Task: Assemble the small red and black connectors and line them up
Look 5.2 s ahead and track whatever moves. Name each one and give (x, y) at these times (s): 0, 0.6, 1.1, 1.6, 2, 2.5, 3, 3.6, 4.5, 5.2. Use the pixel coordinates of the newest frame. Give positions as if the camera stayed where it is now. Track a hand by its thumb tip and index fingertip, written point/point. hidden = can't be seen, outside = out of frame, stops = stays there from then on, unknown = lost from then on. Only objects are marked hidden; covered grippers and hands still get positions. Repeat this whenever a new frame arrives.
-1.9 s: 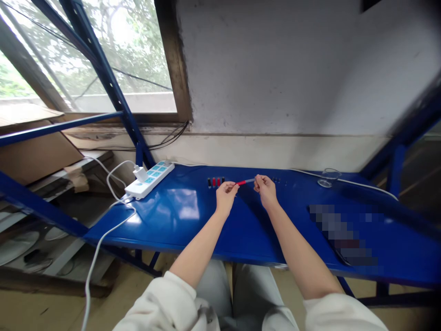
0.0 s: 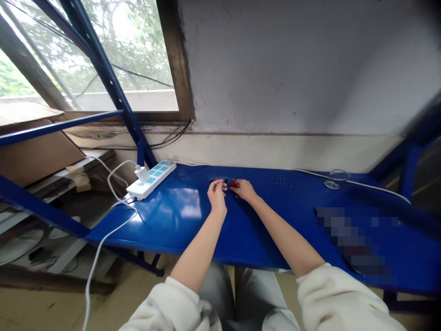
red connector: (234, 183) (234, 183) (234, 183) (234, 183) (234, 183) (234, 183) (234, 183) (236, 183) (241, 185) (241, 191)
left hand: (222, 182)/(223, 181) (240, 193)/(242, 197) (239, 193)/(240, 196) (239, 192)/(240, 196) (239, 191)/(240, 196) (239, 191)/(240, 196) (237, 190)/(235, 184) (235, 183)/(236, 180) (236, 182)/(237, 186) (239, 183)/(239, 187)
right hand: (231, 189)/(234, 189) (253, 190)/(250, 192) (252, 190)/(249, 191) stops

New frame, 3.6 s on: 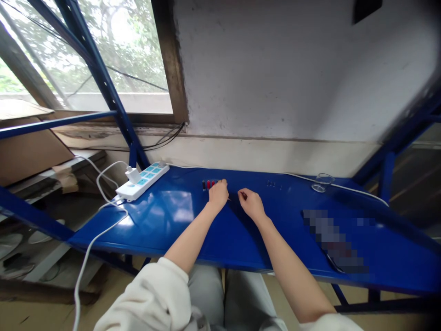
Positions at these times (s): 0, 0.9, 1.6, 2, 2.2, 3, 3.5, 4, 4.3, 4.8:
red connector: (227, 186) (231, 187) (231, 193) (233, 194) (233, 195) (247, 183) (246, 177) stops
clear plastic cap: hidden hidden (229, 186) hidden hidden hidden hidden hidden (251, 177) (250, 177)
left hand: (226, 186)/(228, 183) (226, 184)/(228, 189) (229, 186)/(230, 189) (232, 189)/(233, 191) (233, 190)/(235, 192) (231, 195)/(234, 196) (231, 196)/(235, 197) (230, 196)/(233, 194) (225, 194)/(221, 179) (221, 188)/(224, 183)

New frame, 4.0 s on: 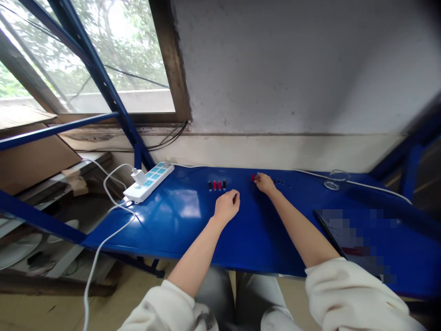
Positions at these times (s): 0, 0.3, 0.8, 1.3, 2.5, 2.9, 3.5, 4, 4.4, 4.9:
black connector: (224, 185) (224, 185) (230, 188) (242, 189) (237, 189) (231, 196) (241, 195) (255, 191) (254, 184) (254, 183)
left hand: (238, 196)/(241, 194) (233, 194)/(228, 178) (228, 188)/(230, 183) (239, 190)/(239, 188) (232, 185)/(234, 192) (230, 185)/(231, 192) (239, 191)/(243, 189) (234, 188)/(238, 191) (237, 191)/(240, 195) (237, 192)/(241, 196)
right hand: (256, 181)/(255, 179) (257, 185)/(258, 183) (248, 193)/(249, 198) (252, 185)/(251, 197) (247, 191)/(243, 188) (248, 189)/(247, 188) (240, 197)/(240, 198) (252, 191)/(253, 194) (254, 184)/(255, 187) (252, 184)/(255, 186)

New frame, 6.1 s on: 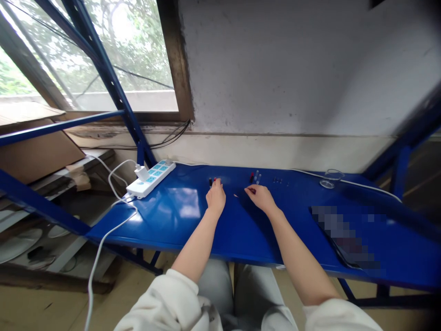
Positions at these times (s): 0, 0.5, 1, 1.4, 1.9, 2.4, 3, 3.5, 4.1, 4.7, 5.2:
red connector: (232, 183) (242, 185) (242, 185) (238, 185) (235, 184) (235, 186) (249, 183) (252, 182) stops
red connector: (215, 182) (215, 182) (215, 182) (215, 182) (215, 182) (215, 182) (215, 182) (215, 182) (215, 182) (228, 182) (241, 183)
left hand: (221, 186)/(222, 180) (239, 187)/(238, 185) (237, 184)/(238, 189) (233, 181)/(234, 185) (238, 185)/(237, 183) (240, 188)/(238, 187) (252, 186)/(251, 186) (252, 185)/(250, 185) (229, 186)/(224, 173) (219, 183)/(220, 178) (237, 183)/(238, 181)
right hand: (246, 189)/(246, 191) (250, 180)/(250, 191) (250, 181)/(251, 191) (245, 184)/(247, 191) (242, 193)/(243, 194) (259, 187)/(261, 189) (258, 187)/(259, 188) (258, 187)/(259, 187) (256, 193)/(256, 195) (243, 193)/(243, 195) (250, 180)/(249, 190)

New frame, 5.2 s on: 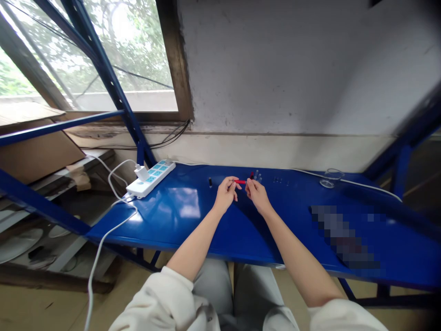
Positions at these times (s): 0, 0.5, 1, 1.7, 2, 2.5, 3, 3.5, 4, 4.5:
red connector: (240, 182) (239, 181) (240, 182) (242, 188) (250, 185) stops
black connector: (210, 183) (210, 183) (210, 183) (210, 183) (210, 183) (210, 183) (216, 181) (222, 179) (235, 183) (235, 183)
left hand: (236, 183)/(238, 180) (234, 181)/(236, 179) (240, 184)/(241, 180) (246, 191)/(244, 190) (252, 188)/(251, 188) (253, 189)/(251, 189) (218, 176)/(212, 169) (224, 179)/(224, 178) (238, 185)/(237, 183) (237, 183)/(237, 183)
right hand: (250, 179)/(248, 190) (248, 180)/(246, 179) (246, 181)/(245, 188) (259, 193)/(259, 192) (260, 191)/(261, 191) (259, 191)/(261, 191) (255, 187)/(257, 193) (243, 186)/(242, 189) (245, 182)/(245, 192) (245, 183)/(245, 191)

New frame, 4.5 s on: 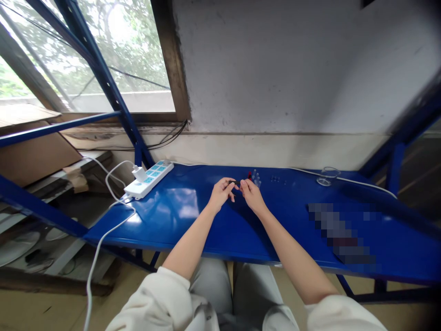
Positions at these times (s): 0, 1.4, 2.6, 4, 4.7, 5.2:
black connector: (233, 182) (226, 182) (238, 187) (220, 181) stops
clear plastic cap: hidden (234, 183) (258, 189) (244, 170) (235, 181) (235, 183)
left hand: (235, 183)/(235, 182) (221, 176)/(222, 188) (244, 189)/(241, 188) (225, 179)/(224, 176) (225, 181)/(224, 179) (226, 181)/(225, 173)
right hand: (243, 182)/(242, 190) (240, 185)/(236, 182) (255, 192)/(255, 192) (245, 178)/(248, 180) (238, 188)/(239, 189) (239, 189)/(239, 189)

